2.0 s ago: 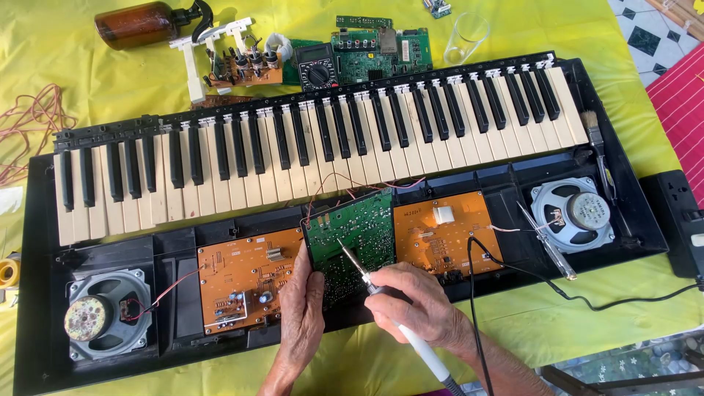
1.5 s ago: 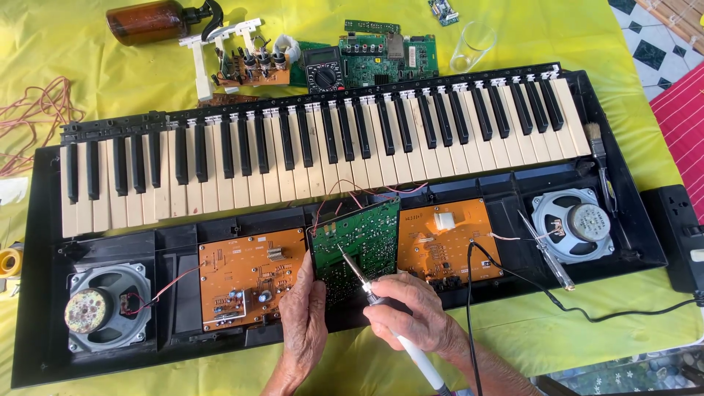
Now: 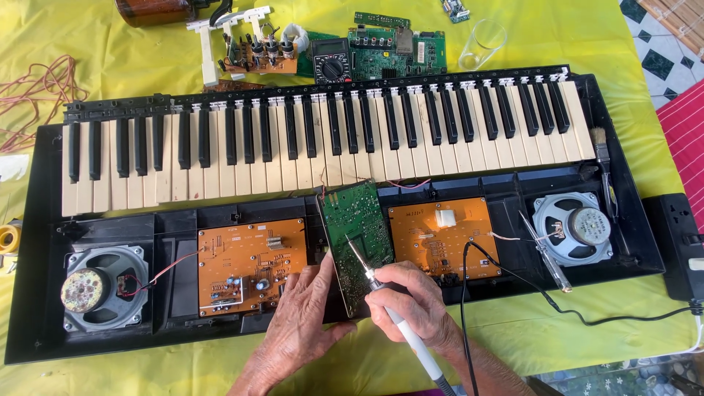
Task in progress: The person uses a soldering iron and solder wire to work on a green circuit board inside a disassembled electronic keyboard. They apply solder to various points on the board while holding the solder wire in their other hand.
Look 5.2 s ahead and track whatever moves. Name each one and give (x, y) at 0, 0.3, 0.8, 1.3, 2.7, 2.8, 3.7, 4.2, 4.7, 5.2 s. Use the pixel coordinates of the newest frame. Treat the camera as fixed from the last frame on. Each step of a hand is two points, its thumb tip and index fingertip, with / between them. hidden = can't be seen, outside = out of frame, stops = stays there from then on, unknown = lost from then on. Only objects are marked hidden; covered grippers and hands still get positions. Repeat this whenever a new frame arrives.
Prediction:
white and grey soldering iron: (401, 323) (400, 326) (446, 309) (471, 268) (417, 295) (416, 293) (410, 285) (410, 283) (400, 294) (396, 299)
thin red circuit board wires: (343, 185) (343, 185) (343, 185) (343, 185) (341, 188) (345, 190) (360, 184) stops
left hand: (351, 330)/(327, 250) (348, 300)/(329, 248) (318, 266)/(310, 252) (321, 267)/(316, 254) (314, 194)/(321, 183) (313, 197)/(324, 187) (348, 178)/(346, 184) (337, 194)/(339, 193) (333, 208)/(342, 200) (329, 202)/(339, 200)
right hand: (376, 294)/(372, 294) (373, 291)/(369, 294) (411, 280)/(421, 284) (445, 249)/(452, 246) (377, 269)/(385, 261) (378, 269)/(386, 261) (378, 268)/(385, 262) (379, 262)/(385, 257) (370, 276)/(377, 262) (367, 278)/(371, 266)

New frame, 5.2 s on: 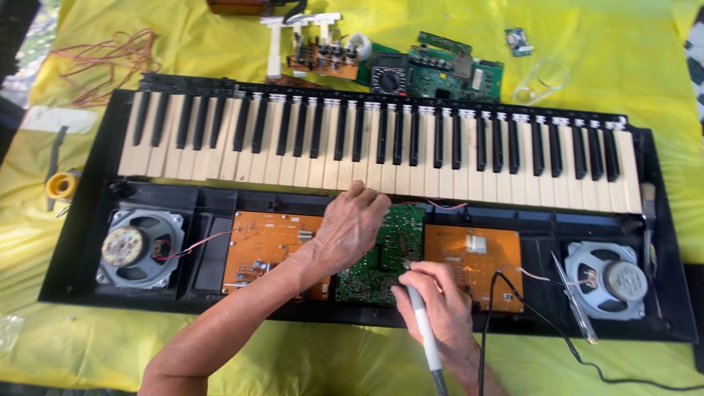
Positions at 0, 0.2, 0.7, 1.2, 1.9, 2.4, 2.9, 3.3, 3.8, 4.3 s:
white and grey soldering iron: (421, 317) (422, 318) (476, 311) (481, 306) (486, 306) (478, 311) (469, 315) (470, 317) (477, 307) (479, 307)
thin red circuit board wires: (405, 200) (402, 202) (404, 200) (396, 201) (401, 198) (399, 197) (394, 197) (394, 197) (379, 196) (379, 196)
left hand: (370, 209)/(379, 209) (383, 204)/(380, 207) (390, 200)/(384, 205) (390, 202)/(383, 213) (389, 200)/(389, 207) (383, 188)/(381, 205) (381, 193)/(381, 209) (382, 198)/(388, 190) (357, 282)/(351, 239) (362, 283)/(359, 244)
right hand: (395, 290)/(402, 278) (396, 289)/(407, 279) (448, 272)/(455, 274) (448, 273)/(454, 274) (453, 270)/(459, 273) (443, 276)/(450, 278) (436, 280)/(443, 281) (436, 281)/(442, 282) (441, 271)/(447, 272) (445, 271)/(450, 273)

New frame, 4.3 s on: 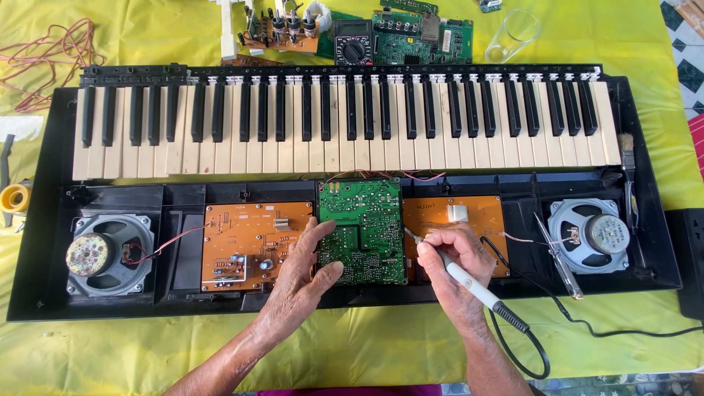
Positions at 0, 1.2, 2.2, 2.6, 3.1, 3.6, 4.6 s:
white and grey soldering iron: (460, 275) (435, 297) (440, 295) (444, 298) (448, 281) (438, 272) (451, 273)
yellow solder wire spool: (14, 198) (14, 198) (1, 199) (1, 201) (26, 166) (279, 221) (340, 250)
left hand: (338, 265)/(335, 225) (330, 274)/(327, 238) (12, 203)/(3, 174) (14, 205)/(13, 182) (57, 180)/(18, 155) (288, 237)/(293, 214) (351, 259)/(340, 232)
right hand: (424, 243)/(429, 244) (403, 263)/(410, 264) (413, 256)/(417, 264) (415, 257)/(420, 265) (414, 248)/(424, 248) (412, 253)/(416, 239) (415, 257)/(425, 244)

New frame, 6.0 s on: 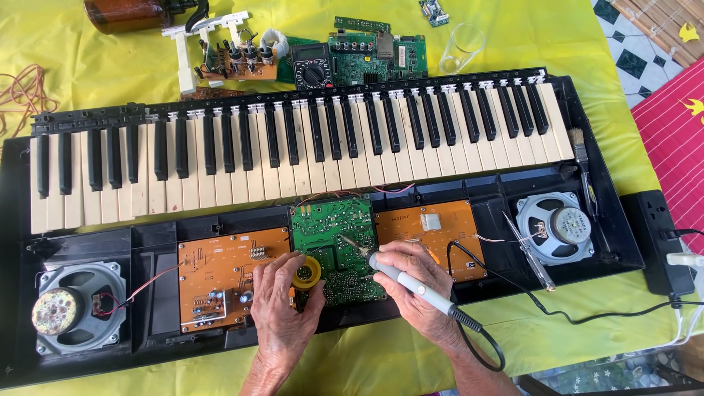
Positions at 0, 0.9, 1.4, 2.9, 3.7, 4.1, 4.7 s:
yellow solder wire spool: (305, 272) (306, 275) (305, 277) (306, 288) (306, 289) (312, 283) (311, 282)
left hand: (318, 278)/(303, 259) (318, 284)/(305, 263) (318, 286)/(301, 264) (319, 294)/(301, 277) (320, 293)/(302, 277) (325, 290)/(307, 273) (324, 289)/(306, 273)

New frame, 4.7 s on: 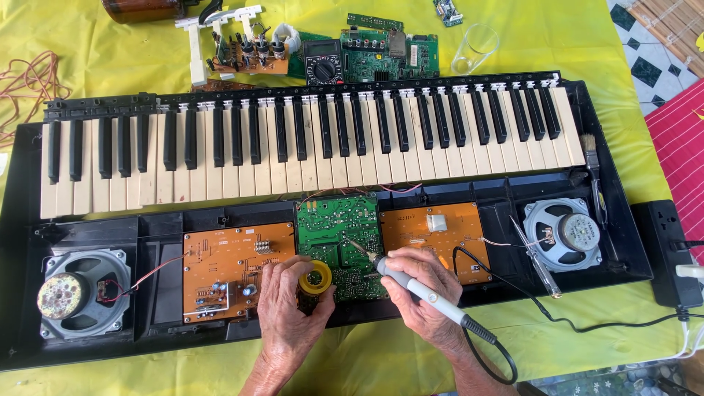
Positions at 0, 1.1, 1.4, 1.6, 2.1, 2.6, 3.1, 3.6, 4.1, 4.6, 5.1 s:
white and grey soldering iron: (418, 288) (421, 286) (421, 286) (421, 287) (427, 286) (429, 285) (429, 283) (434, 284) stops
yellow solder wire spool: (316, 277) (317, 279) (317, 280) (318, 280) (322, 279) (324, 277) (325, 275) (327, 275) stops
left hand: (328, 285)/(311, 268) (331, 286)/(315, 270) (329, 286)/(314, 269) (331, 287)/(315, 269) (334, 286)/(318, 267) (336, 283)/(320, 266) (337, 282)/(321, 265) (341, 283)/(323, 265) (343, 284)/(326, 267) stops
right hand: (385, 278)/(390, 265) (388, 276)/(393, 262) (388, 276)/(393, 264) (388, 277)/(394, 265) (394, 273)/(400, 263) (393, 272)/(400, 262) (395, 269)/(403, 258) (400, 269)/(406, 261) stops

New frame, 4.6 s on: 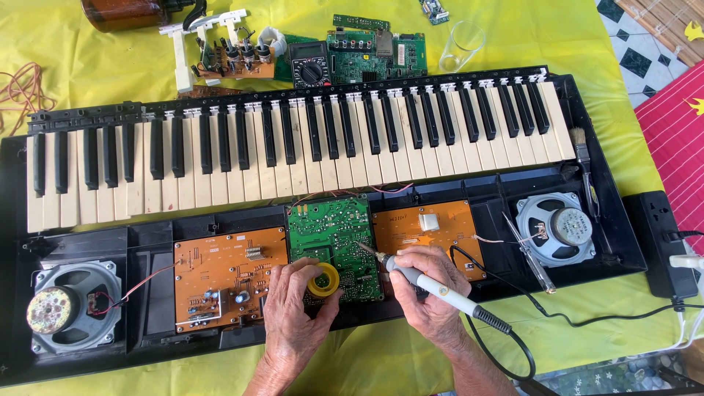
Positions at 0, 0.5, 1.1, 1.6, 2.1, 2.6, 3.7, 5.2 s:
white and grey soldering iron: (428, 284) (428, 283) (428, 282) (433, 281) (430, 280) (431, 280) (427, 285) (441, 295)
left hand: (337, 288)/(319, 271) (338, 286)/(320, 269) (341, 283)/(322, 265) (343, 282)/(326, 265) (347, 280)/(329, 264) (346, 282)/(328, 267) (342, 287)/(324, 269) (337, 295)/(320, 287)
right hand: (395, 269)/(400, 260) (394, 269)/(401, 260) (396, 267)/(402, 256) (399, 266)/(406, 256) (396, 265)/(404, 255) (397, 265)/(405, 257) (393, 270)/(399, 261) (416, 276)/(405, 269)

